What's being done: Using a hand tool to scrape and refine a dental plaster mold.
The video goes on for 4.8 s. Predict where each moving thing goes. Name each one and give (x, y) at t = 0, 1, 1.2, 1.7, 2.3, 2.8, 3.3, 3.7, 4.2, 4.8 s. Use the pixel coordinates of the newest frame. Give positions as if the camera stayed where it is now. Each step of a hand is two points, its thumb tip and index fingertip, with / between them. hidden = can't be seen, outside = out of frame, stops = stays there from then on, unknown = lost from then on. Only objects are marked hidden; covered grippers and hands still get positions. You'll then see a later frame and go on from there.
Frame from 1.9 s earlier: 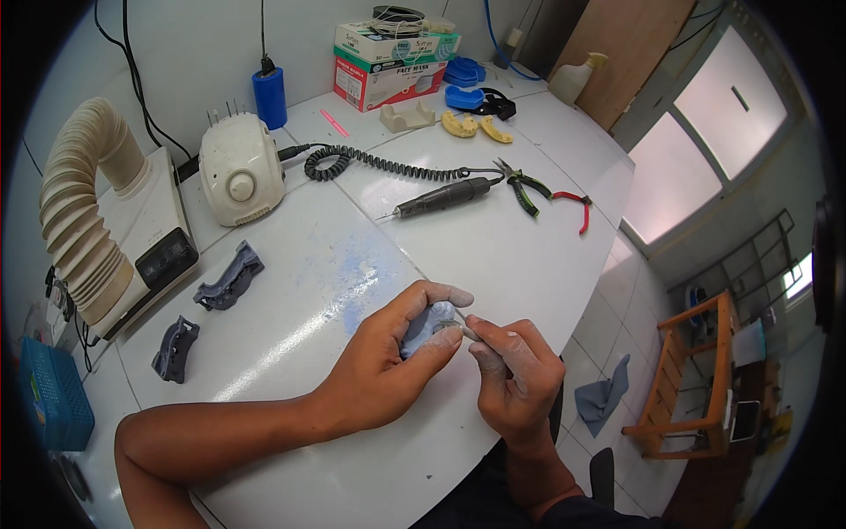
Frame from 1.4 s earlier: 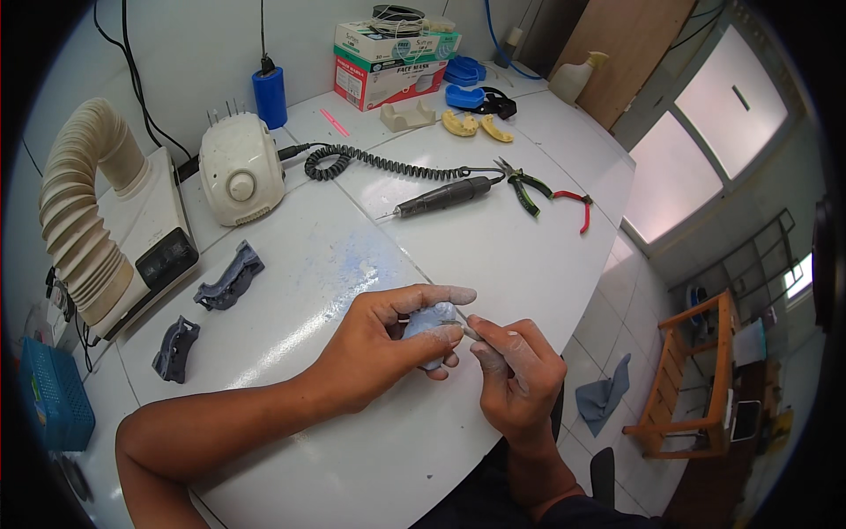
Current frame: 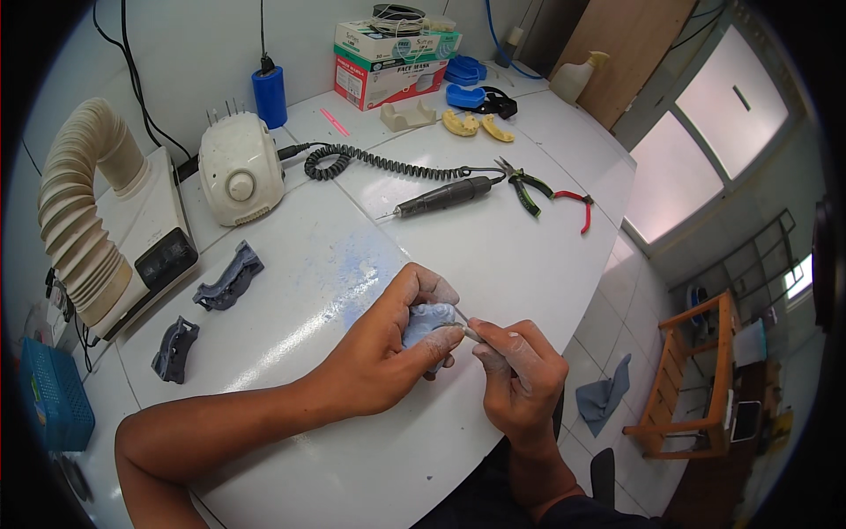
left hand: (459, 333)/(456, 303) (461, 333)/(446, 311) stops

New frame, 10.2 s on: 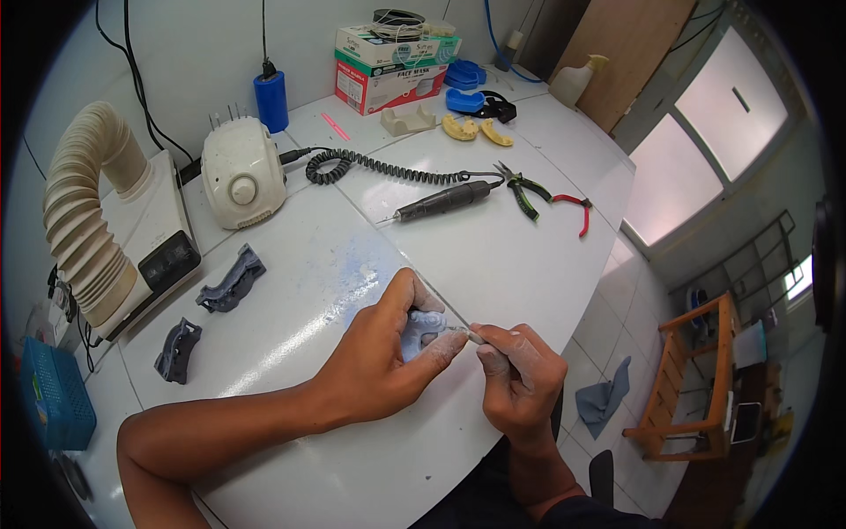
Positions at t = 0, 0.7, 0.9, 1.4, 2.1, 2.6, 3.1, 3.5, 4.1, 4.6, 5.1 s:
metal carving knife: (477, 339) (473, 338) (473, 338) (474, 338) (484, 330) (508, 333) (482, 318) (478, 328) (471, 332) (465, 335) (463, 333)
left hand: (459, 342)/(430, 318) (456, 340)/(424, 307) (456, 340)/(422, 309) (455, 340)/(423, 309) (452, 338)/(425, 296) (465, 368)/(437, 288) (461, 361)/(441, 295) (462, 362)/(445, 301) (451, 340)/(452, 302) (440, 340)/(443, 315) (450, 342)/(446, 317)
right hand: (476, 344)/(478, 323) (475, 347)/(478, 321) (475, 347)/(478, 322) (476, 346)/(479, 325) (489, 342)/(489, 315) (498, 340)/(502, 313) (478, 323)/(478, 301) (475, 332)/(475, 312) (466, 339)/(471, 320) stops

